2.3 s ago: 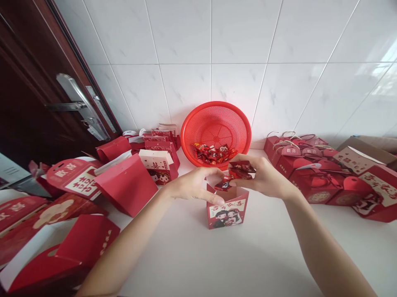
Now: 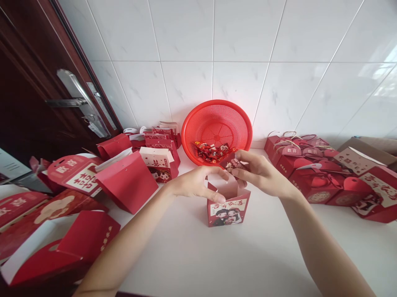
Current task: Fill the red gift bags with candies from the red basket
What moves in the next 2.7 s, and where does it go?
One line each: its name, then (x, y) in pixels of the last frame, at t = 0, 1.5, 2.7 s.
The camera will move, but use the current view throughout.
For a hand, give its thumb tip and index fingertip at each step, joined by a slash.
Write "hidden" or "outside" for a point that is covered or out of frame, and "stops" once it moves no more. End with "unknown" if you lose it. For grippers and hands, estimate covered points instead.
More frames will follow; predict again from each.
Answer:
red gift bag with cartoon wedding couple: (227, 207) (227, 205) (231, 187)
left hand: (227, 203)/(231, 181) (224, 182)/(228, 180) (216, 159)/(216, 156)
right hand: (232, 171)/(234, 172) (236, 184)/(223, 174) (235, 161)/(234, 165)

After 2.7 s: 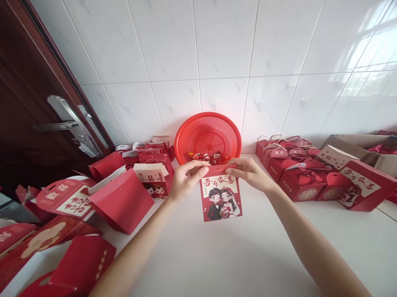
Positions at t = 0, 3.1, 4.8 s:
red gift bag with cartoon wedding couple: (221, 196) (106, 186) (106, 186)
plain red gift bag with oval window: (122, 200) (179, 197) (227, 190)
left hand: (208, 170)/(208, 166) (194, 190)/(206, 192) (216, 171)/(217, 158)
right hand: (225, 170)/(225, 173) (185, 180)/(181, 179) (240, 152)/(239, 154)

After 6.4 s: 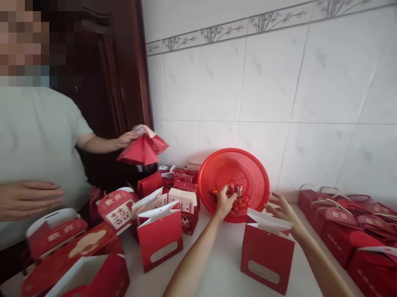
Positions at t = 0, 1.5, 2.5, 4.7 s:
round red plastic basket: (234, 184) (234, 184) (239, 193) (244, 182)
left hand: (234, 193)/(234, 187) (237, 187)/(233, 177) (237, 197)/(236, 192) unknown
right hand: (262, 201)/(266, 192) (258, 194)/(259, 190) (252, 205)/(255, 191) (278, 202)/(278, 218)

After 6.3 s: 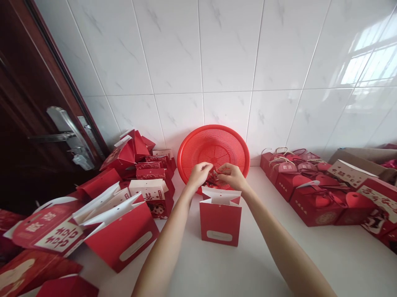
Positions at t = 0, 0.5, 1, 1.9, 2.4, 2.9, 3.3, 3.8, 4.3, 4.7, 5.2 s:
handful of red and orange wrapped candies: (213, 175) (215, 177) (216, 180) (218, 190) (236, 199) (232, 203) (233, 201) (229, 202) (229, 201) (232, 197) (230, 200)
right hand: (216, 177)/(220, 172) (226, 174)/(228, 174) (223, 181)/(222, 182) (222, 191)/(222, 192) (234, 194)/(233, 196) (231, 196)/(230, 199) (236, 189)/(227, 194) (232, 195)/(226, 197) (230, 192)/(225, 192) (232, 187)/(228, 188) (231, 190)/(227, 192)

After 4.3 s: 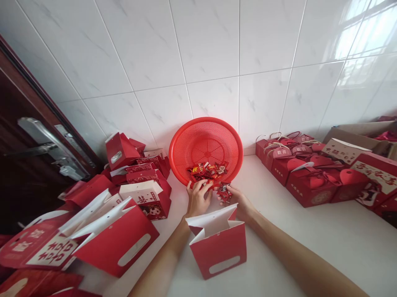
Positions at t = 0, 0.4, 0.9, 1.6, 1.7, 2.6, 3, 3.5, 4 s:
handful of red and orange wrapped candies: (225, 194) (227, 189) (226, 192) (225, 191) (224, 191) (224, 194) (225, 192) (226, 193) (232, 190)
left hand: (210, 189)/(214, 185) (210, 188)/(213, 182) (212, 186)/(214, 183) (211, 179)/(213, 181) (215, 180)/(216, 182) (218, 181)/(220, 178) (218, 184)/(220, 181) (215, 188)/(220, 186) (187, 166)/(192, 168)

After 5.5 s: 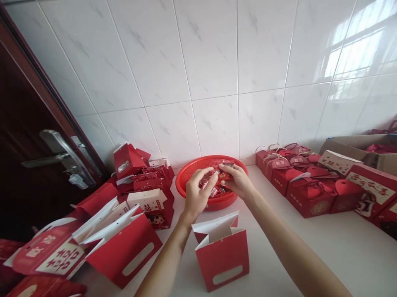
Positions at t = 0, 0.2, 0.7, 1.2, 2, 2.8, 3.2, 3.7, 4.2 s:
handful of red and orange wrapped candies: (220, 175) (216, 173) (214, 176) (213, 174) (216, 173) (220, 189) (227, 191) (231, 191) (236, 185)
left hand: (214, 176)/(215, 171) (211, 172)/(212, 166) (212, 175)/(212, 169) (207, 170)/(209, 166) (205, 171)/(197, 154) (210, 203)/(212, 205) (213, 214)/(216, 206) (215, 228)/(221, 235) (216, 219)/(224, 225)
right hand: (218, 165)/(221, 167) (216, 162)/(218, 167) (217, 174)/(218, 171) (212, 174)/(216, 172) (222, 177)/(213, 162) (217, 201)/(211, 196) (223, 206)/(214, 195) (221, 207)/(212, 198) (227, 203)/(220, 182)

